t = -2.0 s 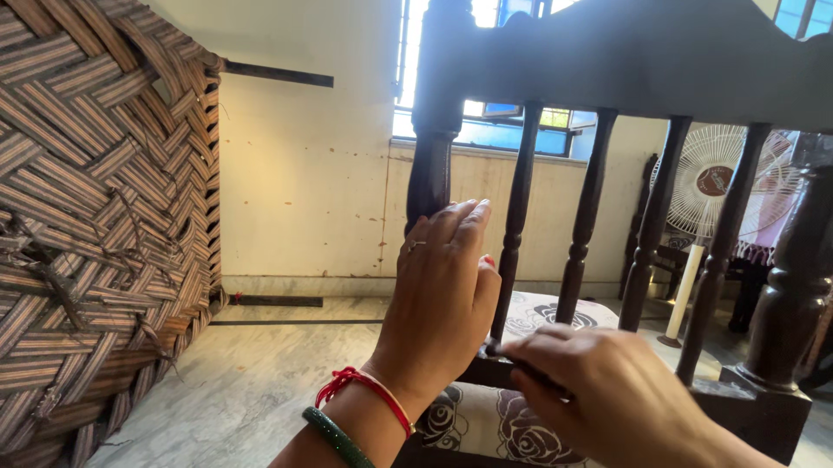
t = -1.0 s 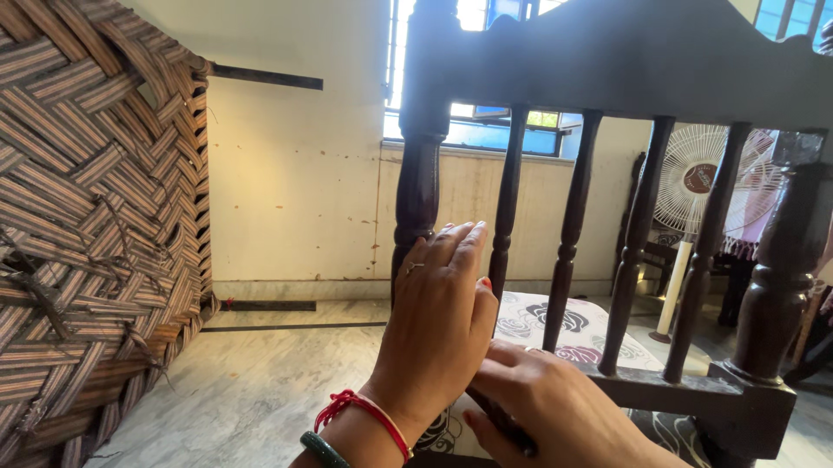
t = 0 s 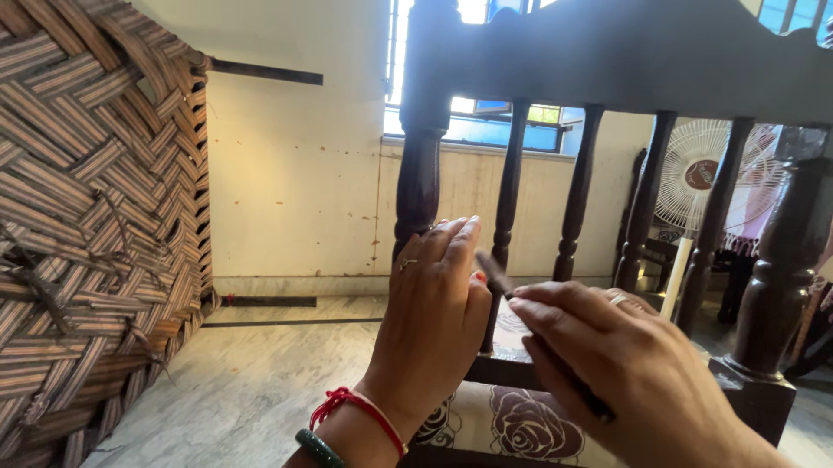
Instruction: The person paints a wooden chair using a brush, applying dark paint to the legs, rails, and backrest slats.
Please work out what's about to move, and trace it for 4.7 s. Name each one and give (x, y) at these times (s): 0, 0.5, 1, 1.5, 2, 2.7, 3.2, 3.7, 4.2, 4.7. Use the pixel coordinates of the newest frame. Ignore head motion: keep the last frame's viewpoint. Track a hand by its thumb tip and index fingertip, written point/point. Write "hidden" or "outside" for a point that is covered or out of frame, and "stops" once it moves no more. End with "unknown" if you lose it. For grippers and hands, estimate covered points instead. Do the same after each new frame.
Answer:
black-handled paintbrush: (536, 331) (533, 319) (517, 330) (527, 335) (559, 299) (531, 73) (553, 123) (527, 223) (442, 147) (446, 293)
left hand: (472, 278)/(469, 223) (467, 280)/(464, 226) (470, 279)/(468, 222) (468, 281)/(469, 221) (518, 281)/(501, 177) (565, 57)/(564, 26) (557, 99)/(580, 79) (517, 197)/(536, 183) (464, 107)/(483, 83) (436, 288)/(456, 261)
right hand: (533, 357)/(517, 319) (542, 361)/(525, 327) (526, 371)/(509, 338) (524, 346)/(511, 316) (543, 307)/(527, 276) (613, 180)/(629, 113) (618, 119)/(622, 86) (602, 152)/(602, 136) (555, 199)/(550, 175) (459, 286)/(441, 222)

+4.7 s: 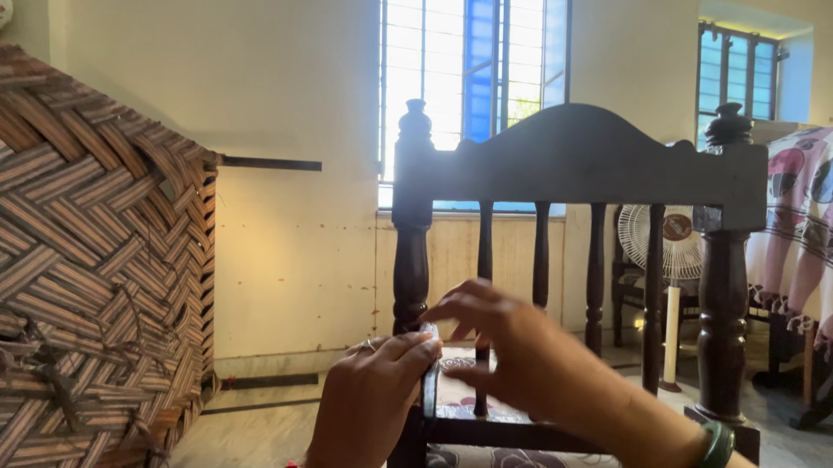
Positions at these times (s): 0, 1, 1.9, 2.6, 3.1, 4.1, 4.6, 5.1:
black-handled paintbrush: (429, 371) (451, 327) (469, 267) (475, 294) (477, 295) (456, 349) (459, 371) (701, 453)
left hand: (423, 367)/(436, 345) (439, 322)/(432, 318) (386, 304)/(385, 267) (397, 333)/(398, 297) (397, 340)/(399, 303) (390, 344)/(398, 302) (406, 350)/(414, 308) (621, 413)/(621, 365)
right hand: (436, 367)/(420, 321) (448, 338)/(440, 322) (487, 305)/(466, 276) (486, 337)/(479, 312) (505, 347)/(504, 333) (469, 377)/(461, 357) (480, 404)/(463, 373) outside/(689, 432)

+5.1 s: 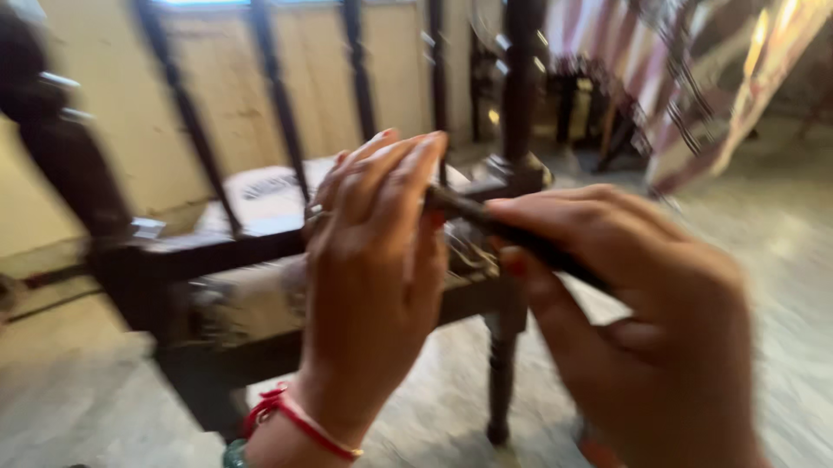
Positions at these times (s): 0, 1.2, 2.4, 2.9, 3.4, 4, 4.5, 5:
black-handled paintbrush: (514, 234) (678, 374) (667, 429) (695, 433) (716, 448) (732, 461) (727, 467) (734, 457)
left hand: (429, 205)/(428, 135) (625, 346)/(596, 314) (646, 462)/(624, 438) (647, 464)/(632, 443) (660, 467)/(621, 417) outside/(619, 421) outside/(619, 421) (662, 455)/(624, 413)
right hand: (513, 259)/(501, 209) (684, 375)/(682, 363) (663, 433)/(666, 426) (695, 431)/(701, 427) (722, 445)/(729, 442) (733, 458)/(740, 455) outside/(741, 464) (745, 461)/(750, 454)

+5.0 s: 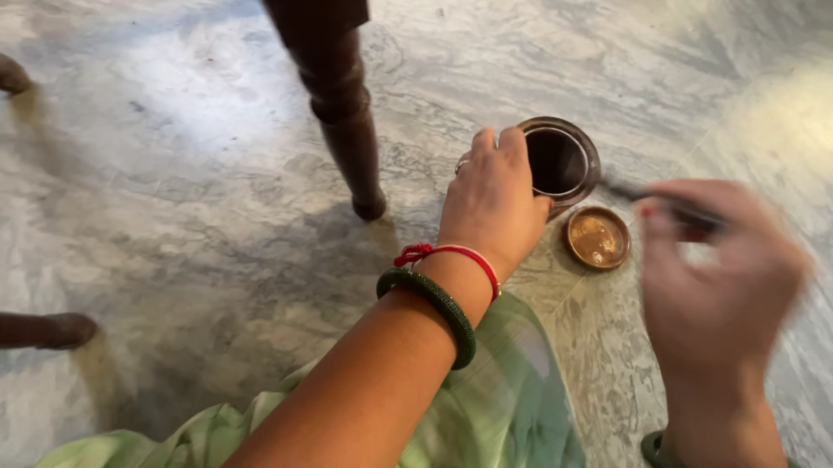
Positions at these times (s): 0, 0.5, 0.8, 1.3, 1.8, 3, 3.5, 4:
black-handled paintbrush: (644, 198) (784, 14) outside hidden hidden hidden hidden hidden
left hand: (551, 202)/(515, 154) (646, 18)/outside unknown
right hand: (658, 202)/(670, 192) (828, 36)/(828, 19) outside unknown

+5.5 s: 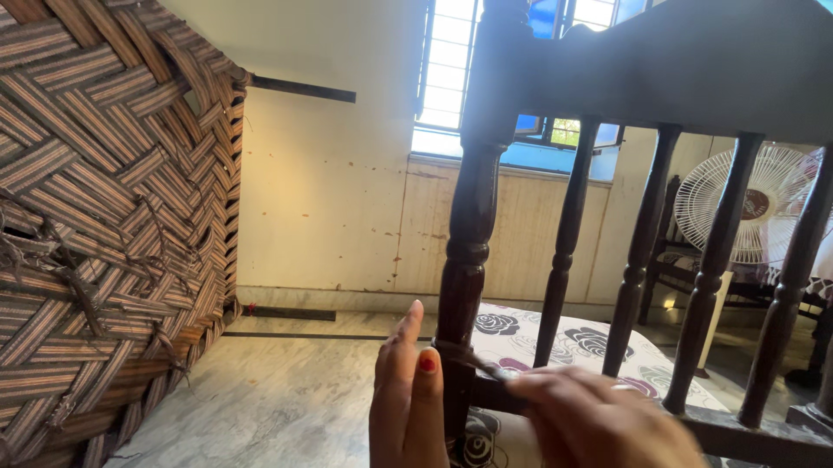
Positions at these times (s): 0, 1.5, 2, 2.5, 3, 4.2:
black-handled paintbrush: (497, 373) (530, 321) (535, 267) (564, 211) (566, 195) (684, 118)
left hand: (423, 355)/(411, 311) (464, 333)/(439, 285) (463, 291)/(438, 243) (503, 150)/(484, 133) (530, 109)/(500, 101) (579, 45)/(533, 39)
right hand: (536, 410)/(523, 384) (557, 371)/(546, 356) (575, 327)/(564, 305) (599, 260)/(596, 237) (602, 237)/(587, 211) (697, 170)/(705, 108)

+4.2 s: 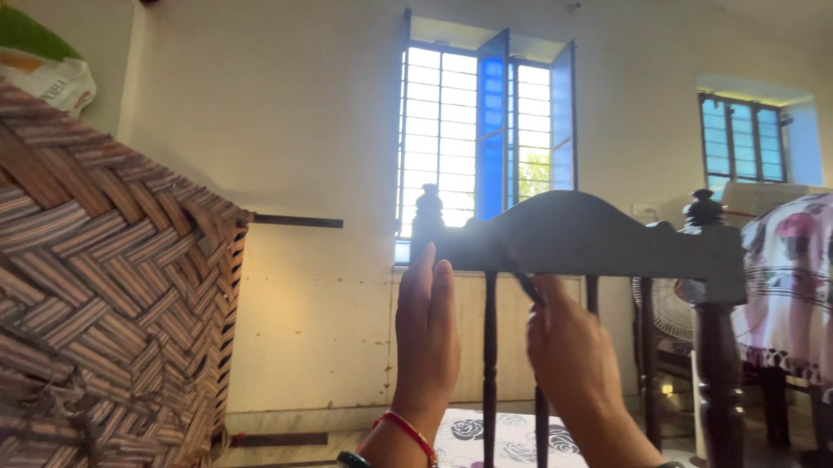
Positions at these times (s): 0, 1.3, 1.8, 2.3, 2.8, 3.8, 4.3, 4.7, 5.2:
black-handled paintbrush: (526, 282) (502, 279) (510, 260) (580, 256) (580, 206) (618, 265) (597, 296) (587, 316) (662, 307)
left hand: (442, 268)/(431, 247) (450, 235)/(434, 207) (470, 235)/(470, 233) (517, 252)/(491, 215) (516, 240)/(501, 201) (479, 216)/(480, 198) (483, 213)/(480, 199) (494, 211)/(482, 207) (504, 214)/(490, 203)
right hand: (538, 314)/(537, 275) (508, 302)/(504, 271) (530, 287)/(519, 264) (595, 289)/(594, 255) (598, 234)/(598, 220) (636, 300)/(637, 286) (613, 338)/(609, 317) (591, 348)/(590, 329) (672, 341)/(681, 317)

